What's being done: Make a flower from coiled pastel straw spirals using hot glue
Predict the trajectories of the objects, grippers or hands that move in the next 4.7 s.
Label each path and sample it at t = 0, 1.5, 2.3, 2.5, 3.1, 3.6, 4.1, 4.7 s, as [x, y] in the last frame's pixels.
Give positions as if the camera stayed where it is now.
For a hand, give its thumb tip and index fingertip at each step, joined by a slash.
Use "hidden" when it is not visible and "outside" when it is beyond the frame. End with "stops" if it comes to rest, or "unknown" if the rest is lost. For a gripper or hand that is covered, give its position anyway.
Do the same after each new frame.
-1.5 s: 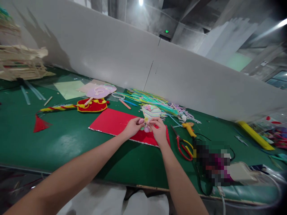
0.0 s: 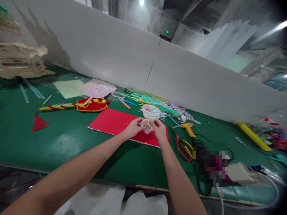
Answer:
left hand: [148, 127]/[147, 123] [143, 119]/[143, 118] [145, 123]/[145, 120] [145, 123]/[145, 120] [144, 121]/[144, 121] [143, 119]/[143, 119] [142, 118]/[141, 118] [142, 118]/[140, 118]
right hand: [150, 121]/[150, 122] [150, 122]/[150, 123] [149, 123]/[149, 125] [149, 124]/[149, 125] [146, 125]/[149, 121] [146, 125]/[148, 121] stops

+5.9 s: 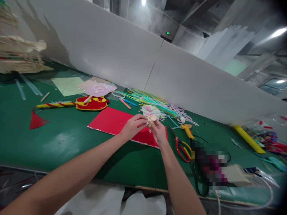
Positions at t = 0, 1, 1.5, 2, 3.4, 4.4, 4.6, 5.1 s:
pastel spiral flower: [150, 121] [149, 124] [149, 124] [149, 125] [147, 130] [147, 131] [147, 130] [148, 128]
left hand: [147, 124]/[149, 124] [145, 122]/[146, 120] [145, 120]/[144, 120] [145, 122]/[145, 123] [146, 131]/[148, 130] [146, 129]/[147, 129] [145, 129]/[147, 127] [147, 129]/[147, 125]
right hand: [152, 122]/[151, 116] [147, 125]/[148, 120] [147, 125]/[149, 122] [148, 127]/[149, 124] [150, 133]/[148, 128] [149, 133]/[152, 126] [148, 134]/[151, 125] [150, 129]/[153, 121]

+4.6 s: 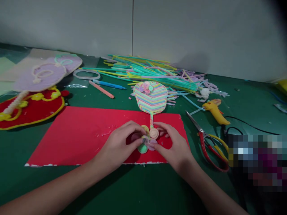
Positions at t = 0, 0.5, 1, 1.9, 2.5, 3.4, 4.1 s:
pastel spiral flower: [147, 139] [148, 139] [149, 137] [148, 141] [151, 140] [150, 147] [146, 136]
left hand: [144, 139]/[146, 135] [147, 141]/[146, 131] [148, 139]/[147, 134] [150, 141]/[147, 142] [149, 140]/[146, 140] [149, 142]/[144, 149] [143, 136]/[142, 127]
right hand: [151, 143]/[154, 124] [153, 143]/[156, 121] [150, 146]/[149, 134] [149, 148]/[152, 147] [151, 145]/[155, 145] [149, 148]/[143, 143] [164, 130]/[154, 137]

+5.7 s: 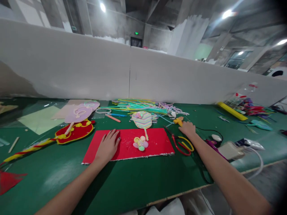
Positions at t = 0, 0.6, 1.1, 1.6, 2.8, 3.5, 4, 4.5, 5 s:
pastel spiral flower: [141, 143] [141, 143] [141, 143] [140, 136] [137, 136] [136, 135] stops
yellow hot glue gun: [179, 121] [173, 120] [163, 119] [165, 119] [162, 122] [150, 130] [153, 132] [161, 123] [163, 123]
left hand: [119, 138]/[119, 131] [118, 137]/[119, 131] [135, 138]/[133, 136] [137, 138]/[139, 135] [139, 158]/[139, 138] [139, 158]/[139, 138] [140, 163]/[143, 154] [130, 144]/[136, 142] [132, 128]/[131, 130]

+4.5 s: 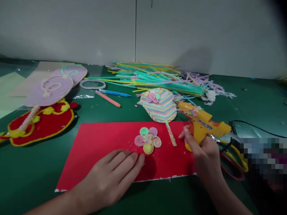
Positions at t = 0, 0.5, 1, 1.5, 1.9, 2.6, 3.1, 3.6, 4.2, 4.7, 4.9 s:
pastel spiral flower: [148, 140] [144, 140] [144, 134] [145, 133] [145, 133] [147, 132] [147, 131] [148, 135] [146, 149] [153, 150] [153, 150]
left hand: [134, 170]/[146, 160] [138, 131]/[137, 132] [131, 125]/[135, 121] [140, 140]/[145, 123] [140, 140]/[144, 120] [139, 138]/[145, 124] [140, 138]/[143, 120] [143, 140]/[141, 130] [134, 151]/[139, 160] [138, 158]/[153, 160] [140, 157]/[149, 157]

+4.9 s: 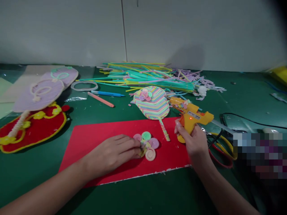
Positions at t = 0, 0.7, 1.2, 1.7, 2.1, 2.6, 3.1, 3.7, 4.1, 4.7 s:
pastel spiral flower: [146, 146] [148, 148] [135, 135] [131, 133] [129, 131] [128, 131] [128, 131] [128, 131] [134, 135] [134, 136]
yellow hot glue gun: [191, 115] [192, 113] [189, 114] [176, 124] [170, 128] [171, 128] [172, 128] [173, 128] [176, 128] [176, 127]
left hand: [133, 154]/[142, 154] [146, 145]/[151, 143] [139, 134]/[139, 128] [132, 129]/[134, 128] [129, 127]/[132, 125] [130, 127]/[131, 130] [129, 128]/[131, 131] [130, 128]/[132, 130] [138, 134]/[138, 130] [137, 135]/[136, 128]
right hand: [176, 122]/[178, 127] [182, 121]/[180, 122] [186, 123]/[180, 133] [170, 133]/[160, 136] [162, 135]/[161, 143] [161, 135]/[162, 143] [163, 135]/[164, 148] [167, 135]/[166, 150] [174, 138]/[168, 151] [173, 135]/[172, 143]

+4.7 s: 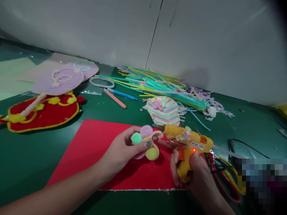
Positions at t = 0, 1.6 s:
pastel spiral flower: [147, 142] [141, 134]
left hand: [152, 142]/[148, 134] [142, 132]/[142, 130]

